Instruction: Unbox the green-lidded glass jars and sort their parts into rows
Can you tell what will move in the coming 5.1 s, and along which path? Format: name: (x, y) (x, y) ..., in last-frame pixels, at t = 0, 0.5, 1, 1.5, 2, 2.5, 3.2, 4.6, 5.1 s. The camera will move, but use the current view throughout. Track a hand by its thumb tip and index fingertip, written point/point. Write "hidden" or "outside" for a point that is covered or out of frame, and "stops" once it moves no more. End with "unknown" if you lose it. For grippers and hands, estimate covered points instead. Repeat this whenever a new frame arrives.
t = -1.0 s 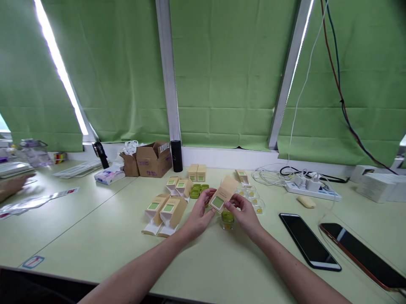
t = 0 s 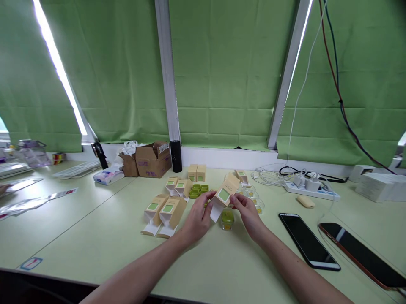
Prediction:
tan carton with green label: (226, 191) (225, 194) (226, 193) (226, 198) (226, 200) (226, 199) (222, 200) (227, 173) (230, 175)
left hand: (213, 203)/(216, 194) (216, 202)/(215, 196) (218, 204)/(217, 197) (215, 203)/(215, 194) (216, 201)/(216, 198) (217, 201)/(214, 205) (203, 198)/(214, 197) (226, 171)/(223, 175) (229, 180)/(227, 176)

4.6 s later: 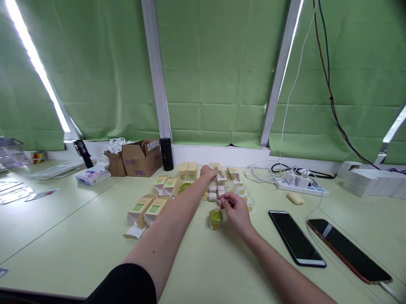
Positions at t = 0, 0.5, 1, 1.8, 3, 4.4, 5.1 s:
small clear glass jar: (216, 225) (216, 225) (216, 225) (216, 225) (216, 223) (218, 201) (217, 199)
green jar lid: (216, 216) (216, 216) (216, 216) (216, 216) (215, 215) (215, 198) (212, 197)
left hand: (217, 169)/(214, 174) (221, 178)/(219, 174) (223, 178)/(222, 173) (223, 177)/(222, 168) (215, 225)/(217, 211) (208, 202)/(213, 196) (207, 196)/(210, 194)
right hand: (220, 198)/(220, 201) (219, 198)/(218, 202) (219, 198)/(218, 201) (221, 197)/(219, 200) (221, 198)/(222, 201) (223, 194)/(216, 202) (220, 198)/(219, 192)

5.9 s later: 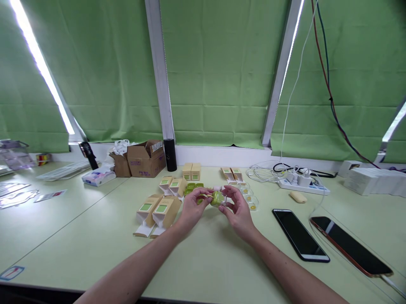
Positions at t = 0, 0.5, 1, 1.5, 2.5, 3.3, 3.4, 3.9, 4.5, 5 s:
small clear glass jar: (222, 200) (222, 204) (222, 205) (225, 202) (240, 201) (240, 201) (240, 201) hidden hidden hidden
green jar lid: (217, 198) (217, 203) (217, 204) (214, 198) (204, 192) (205, 194) (205, 194) (206, 194) (213, 202) (220, 196)
white inner cap: hidden hidden hidden hidden (210, 192) (211, 195) (211, 195) (211, 195) (218, 204) (226, 197)
left hand: (213, 197)/(211, 197) (212, 200)/(212, 203) (209, 201)/(211, 205) (207, 196)/(207, 199) (202, 187)/(198, 192) (204, 188)/(199, 193) (205, 189)/(199, 194) (206, 190)/(200, 195) (213, 198)/(208, 201) (208, 190)/(206, 201)
right hand: (219, 205)/(224, 188) (218, 212)/(218, 192) (218, 211)/(218, 192) (220, 210)/(220, 191) (244, 199)/(241, 203) (249, 204)/(245, 208) (249, 204)/(245, 207) (234, 200)/(229, 197) (225, 205)/(216, 201) (225, 197)/(224, 193)

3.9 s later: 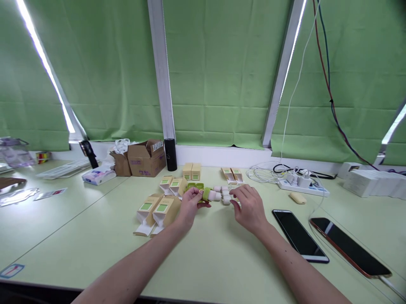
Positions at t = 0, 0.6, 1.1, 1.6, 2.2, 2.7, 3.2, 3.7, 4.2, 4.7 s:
green jar lid: (206, 194) (213, 202) (221, 196) (224, 195) (219, 198) (221, 195) (223, 201) (223, 198) (222, 199) (223, 202)
white inner cap: (212, 195) (218, 204) (226, 197) (229, 196) (224, 199) (221, 199) (219, 202) stops
left hand: (206, 190)/(201, 195) (214, 198)/(208, 201) (209, 190)/(206, 201) (210, 191)/(206, 199) (214, 195)/(213, 193) (217, 204)/(219, 193) (215, 206)/(225, 193) (216, 205)/(223, 195) (218, 206)/(224, 196) (219, 207)/(225, 198)
right hand: (235, 200)/(230, 197) (225, 205)/(216, 201) (225, 197)/(224, 193) (228, 194)/(226, 197) (222, 200)/(226, 196) (220, 203)/(223, 195) (219, 205)/(219, 195) (221, 201)/(217, 192) stops

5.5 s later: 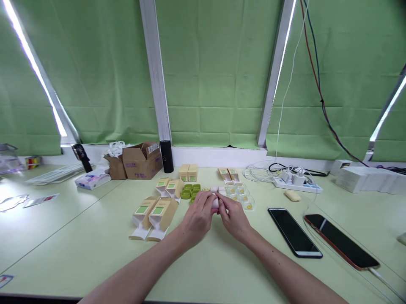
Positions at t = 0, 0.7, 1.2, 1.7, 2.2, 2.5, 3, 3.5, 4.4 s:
green jar lid: (219, 202) (218, 202) (218, 202) (223, 194) (221, 195) (228, 189) stops
white inner cap: (215, 203) (212, 201) (211, 201) (196, 187) (192, 185) (203, 192) (216, 198) stops
left hand: (214, 206)/(220, 198) (210, 205)/(216, 195) (210, 203)/(215, 196) (193, 184)/(196, 185) (188, 181)/(193, 186) (207, 192)/(203, 186) (215, 202)/(215, 201) (216, 205)/(216, 205) (212, 202)/(216, 203)
right hand: (220, 201)/(211, 195) (216, 206)/(213, 196) (217, 207)/(212, 195) (224, 198)/(225, 189) (222, 199)/(223, 190) (227, 193)/(229, 185) stops

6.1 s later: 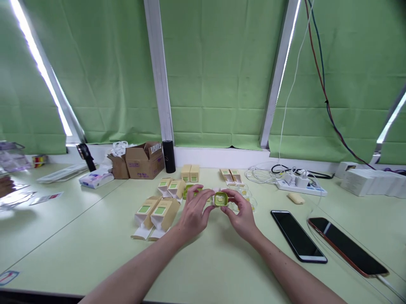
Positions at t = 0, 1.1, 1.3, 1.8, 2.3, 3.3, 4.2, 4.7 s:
left hand: (210, 204)/(215, 194) (215, 203)/(215, 205) (215, 204)/(214, 203) (213, 205)/(214, 199) (213, 205)/(215, 201) (210, 204)/(213, 205) (214, 206)/(213, 197) (215, 209)/(216, 194)
right hand: (222, 205)/(222, 192) (219, 208)/(221, 194) (220, 209)/(221, 194) (221, 210)/(220, 195) (220, 211)/(218, 196) (217, 212)/(216, 198) (220, 206)/(218, 191) (223, 209)/(217, 195)

